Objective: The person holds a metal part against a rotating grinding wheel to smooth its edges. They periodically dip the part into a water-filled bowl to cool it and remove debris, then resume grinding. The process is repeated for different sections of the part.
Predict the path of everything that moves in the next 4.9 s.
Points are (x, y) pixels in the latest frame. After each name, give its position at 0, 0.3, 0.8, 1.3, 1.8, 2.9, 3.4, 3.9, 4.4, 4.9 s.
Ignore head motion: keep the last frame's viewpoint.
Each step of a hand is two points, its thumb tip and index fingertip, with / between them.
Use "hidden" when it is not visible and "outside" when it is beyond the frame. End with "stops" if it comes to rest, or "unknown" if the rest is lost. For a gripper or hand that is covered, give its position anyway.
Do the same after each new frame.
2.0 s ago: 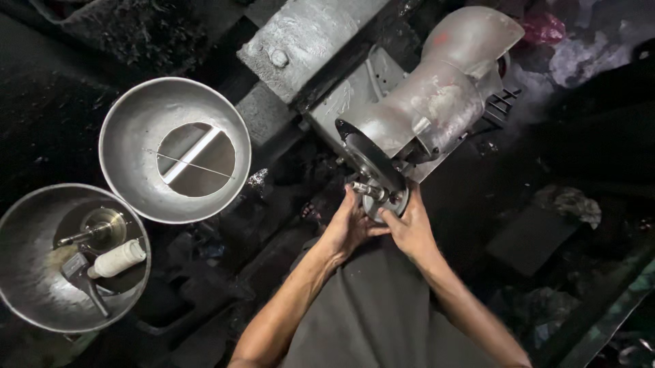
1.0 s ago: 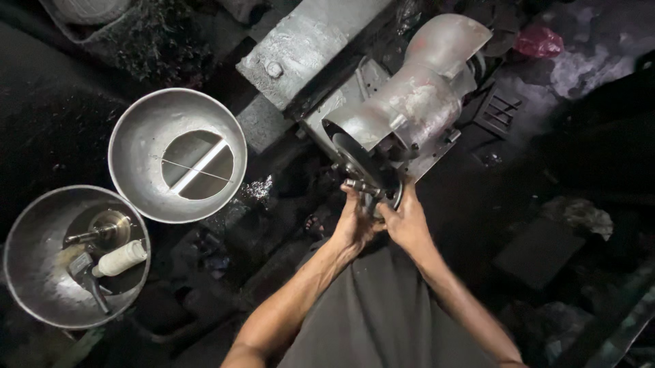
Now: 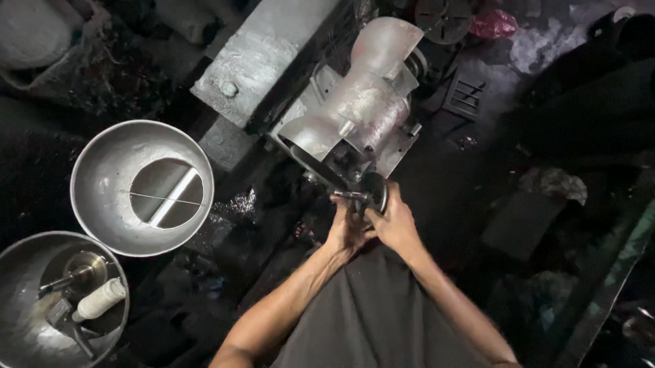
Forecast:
silver metal disc with shaft: (368, 195) (393, 209) (346, 201) (342, 196) (353, 193) (359, 200) (348, 195) (366, 194) (402, 210) (352, 197)
left hand: (337, 199)/(368, 197) (355, 216)/(388, 191) (304, 203)/(339, 191) (307, 199)/(342, 184) (316, 195)/(353, 185) (324, 213)/(354, 197) (307, 200)/(351, 186) (324, 198)/(363, 184) (369, 218)/(404, 205) (312, 201)/(347, 193)
right hand: (368, 213)/(383, 183) (391, 234)/(420, 210) (344, 217)/(339, 202) (347, 207)/(348, 171) (356, 205)/(357, 172) (356, 217)/(357, 195) (349, 206)/(351, 178) (363, 205)/(368, 173) (394, 230)/(425, 195) (349, 210)/(356, 173)

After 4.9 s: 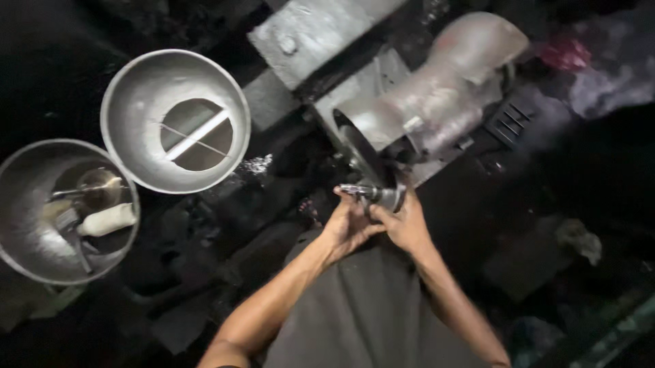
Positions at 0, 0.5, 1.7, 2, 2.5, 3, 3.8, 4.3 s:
silver metal disc with shaft: (383, 195) (390, 194) (392, 207) (381, 195) (389, 193) (416, 209) (381, 195) (391, 196)
left hand: (342, 188)/(378, 189) (348, 184)/(389, 185) (357, 202)/(392, 200) (338, 186)/(378, 186) (355, 186)/(387, 189) (394, 206)/(413, 204) (339, 185)/(376, 185) (353, 183)/(394, 186)
right hand: (376, 208)/(393, 172) (380, 206)/(397, 169) (386, 221)/(397, 195) (375, 204)/(378, 181) (385, 206)/(397, 178) (409, 227)/(428, 205) (372, 205)/(378, 192) (383, 208)/(392, 186)

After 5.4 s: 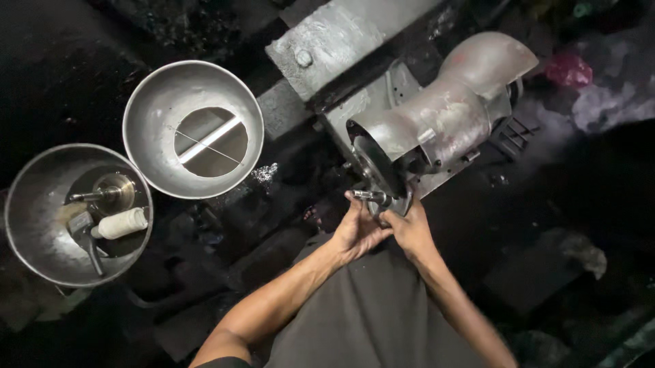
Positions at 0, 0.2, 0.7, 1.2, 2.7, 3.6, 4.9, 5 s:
silver metal disc with shaft: (389, 199) (396, 201) (425, 213) (403, 209) (396, 222) (345, 252) (269, 362) (229, 365)
left hand: (349, 193)/(391, 193) (354, 191)/(389, 187) (397, 201)/(426, 205) (370, 206)/(402, 207) (395, 212)/(400, 224) (345, 232)/(350, 241) (240, 317)/(279, 306) (202, 325)/(234, 305)
right hand: (383, 214)/(392, 185) (392, 212)/(405, 180) (417, 226)/(435, 200) (396, 223)/(411, 192) (392, 215)/(398, 203) (348, 238)/(345, 230) (274, 365)/(258, 363) (229, 365)/(217, 363)

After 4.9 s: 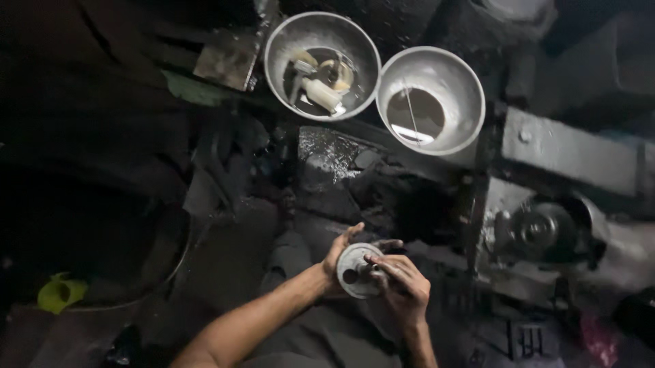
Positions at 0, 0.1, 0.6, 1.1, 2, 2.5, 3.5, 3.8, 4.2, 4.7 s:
silver metal disc with shaft: (361, 270) (324, 231) (185, 59) outside outside outside (278, 6) (278, 11) (281, 5) (287, 7)
black-handled cleaning brush: (301, 75) (301, 75) (289, 61) (312, 30) (321, 17) (342, 5) (306, 77) (362, 59) (314, 84) (352, 53)
left hand: (360, 224)/(397, 245) (331, 201)/(365, 213) (194, 86)/(231, 85) (250, 26)/(276, 45) (288, 15)/(321, 26) (280, 15)/(308, 22) (264, 35)/(292, 36) (268, 37)/(300, 39) (265, 29)/(294, 32) (274, 33)/(309, 37)
right hand: (376, 273)/(378, 259) (347, 240)/(351, 229) (299, 90)/(280, 70) (307, 26)/(307, 20) (336, 10)/outside (351, 2)/outside (316, 76)/(314, 75) (358, 60)/(360, 50) (319, 79)/(320, 59) (347, 51)/(348, 51)

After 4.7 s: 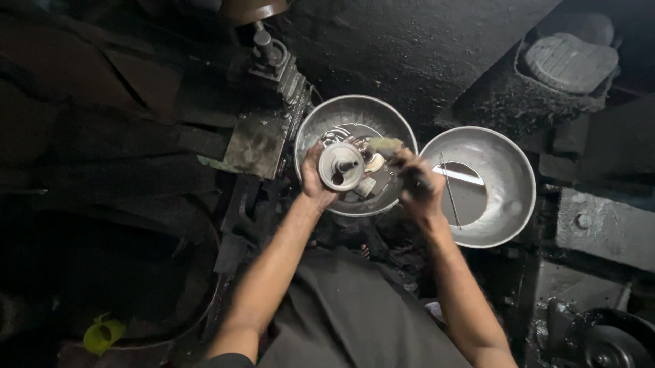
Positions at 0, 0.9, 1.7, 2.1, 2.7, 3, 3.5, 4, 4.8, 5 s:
silver metal disc with shaft: (341, 167) (330, 167) (330, 170) (326, 164) (330, 160) (342, 170) stops
brass-tinted metal disc with shaft: (372, 158) (372, 158) (372, 158) (372, 158) (372, 158) (372, 158) (360, 154) (368, 151) (370, 84) (364, 90)
black-handled cleaning brush: (402, 164) (424, 167) (389, 158) (373, 158) (382, 190) (369, 195) (379, 198) stops
left hand: (315, 142)/(351, 140) (330, 143)/(342, 140) (330, 143)/(330, 141) (340, 148)/(321, 146) (335, 156)/(325, 128) (334, 164)/(350, 151) (339, 169)/(340, 158) (340, 145)/(329, 143) (369, 79)/(383, 28) (360, 89)/(375, 29)
right hand: (398, 170)/(400, 172) (426, 171)/(432, 165) (386, 155)/(402, 154) (374, 158)/(390, 146) (388, 199)/(381, 178) (378, 191)/(374, 165) (357, 146)/(373, 155) (390, 145)/(385, 157) (405, 185)/(396, 185) (410, 191)/(402, 193)

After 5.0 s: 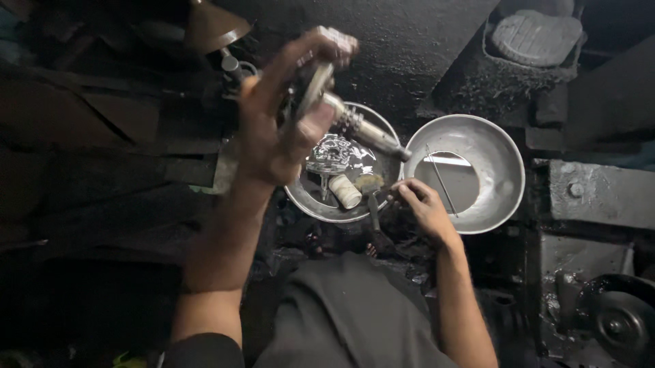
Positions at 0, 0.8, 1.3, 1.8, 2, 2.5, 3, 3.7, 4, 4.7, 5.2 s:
brass-tinted metal disc with shaft: (327, 105) (323, 121) (329, 163) (318, 129) (335, 170) (318, 95) (335, 127) (331, 142) (298, 118) (266, 67) (331, 165)
left hand: (324, 105)/(329, 44) (316, 130)/(300, 96) (330, 144)/(331, 144) (285, 143)/(302, 113) (323, 147)/(333, 138) (279, 95)/(298, 55) (299, 137)/(311, 82) (305, 134)/(315, 103) (259, 134)/(276, 77) (233, 108)/(240, 24) (323, 147)/(326, 124)
right hand: (400, 187)/(392, 190) (397, 194)/(390, 198) (399, 200)/(390, 203) (403, 200)/(395, 201) (407, 200)/(398, 202) (401, 202)/(392, 203) (403, 205)/(395, 206) (402, 213)/(395, 214) (400, 210)/(392, 212) (397, 214)/(390, 214) (406, 221)/(399, 220)

